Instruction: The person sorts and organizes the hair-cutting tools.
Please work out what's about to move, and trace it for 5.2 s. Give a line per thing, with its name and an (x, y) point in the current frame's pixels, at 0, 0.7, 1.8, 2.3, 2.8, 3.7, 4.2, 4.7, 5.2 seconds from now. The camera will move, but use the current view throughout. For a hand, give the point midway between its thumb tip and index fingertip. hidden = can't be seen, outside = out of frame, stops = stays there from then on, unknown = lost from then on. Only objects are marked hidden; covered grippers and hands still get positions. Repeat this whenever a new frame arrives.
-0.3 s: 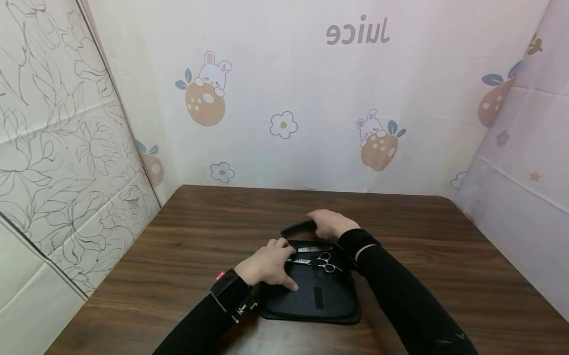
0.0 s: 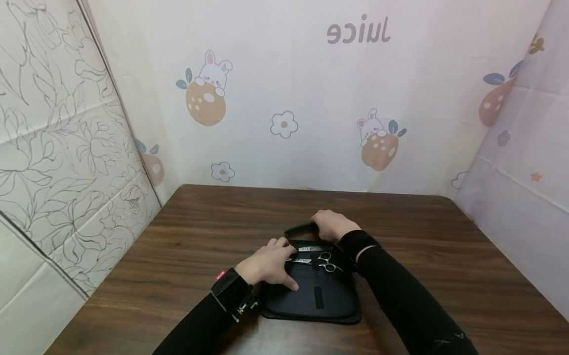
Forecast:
black hair comb: (312, 227) (324, 232) (327, 229) (321, 232) (319, 235) (314, 239) (313, 238) (312, 244) (308, 246)
left hand: (307, 271) (307, 272) (307, 271) (307, 271) (307, 271) (306, 268) (309, 270) (321, 253) (316, 252)
right hand: (325, 230) (344, 235) (340, 233) (338, 236) (336, 242) (334, 246) (333, 246) (329, 250) (323, 256)

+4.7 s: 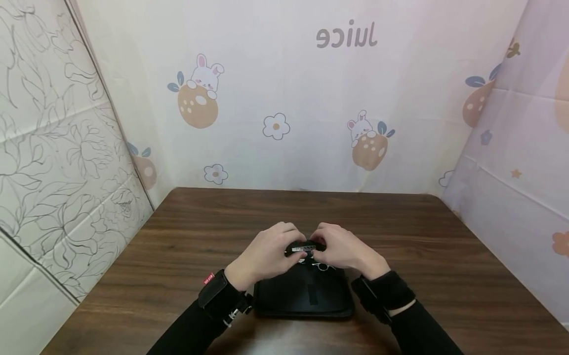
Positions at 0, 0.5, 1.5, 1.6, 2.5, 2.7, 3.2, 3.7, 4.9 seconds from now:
black hair comb: (305, 243) (301, 245) (300, 248) (299, 248) (296, 244) (296, 246) (290, 248) (287, 252) (269, 265)
left hand: (314, 251) (309, 250) (307, 253) (306, 253) (288, 245) (287, 246) (284, 248) (280, 250) (263, 264)
right hand: (321, 249) (316, 255) (313, 255) (313, 255) (320, 248) (326, 251) (329, 267) (326, 275) (325, 277)

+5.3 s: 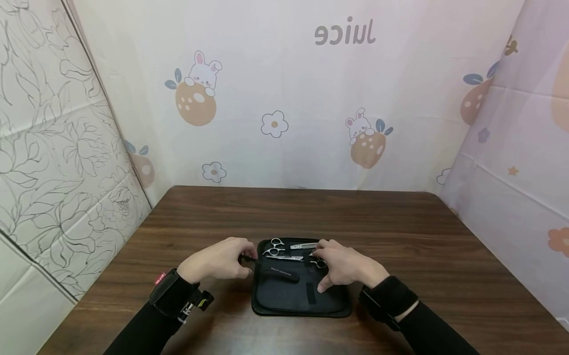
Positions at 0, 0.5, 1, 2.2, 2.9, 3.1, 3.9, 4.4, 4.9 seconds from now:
black hair comb: (266, 269) (266, 277) (271, 282) (277, 288) (277, 288) (278, 288) stops
left hand: (258, 268) (260, 277) (265, 281) (270, 293) (272, 294) (273, 294) (276, 294) stops

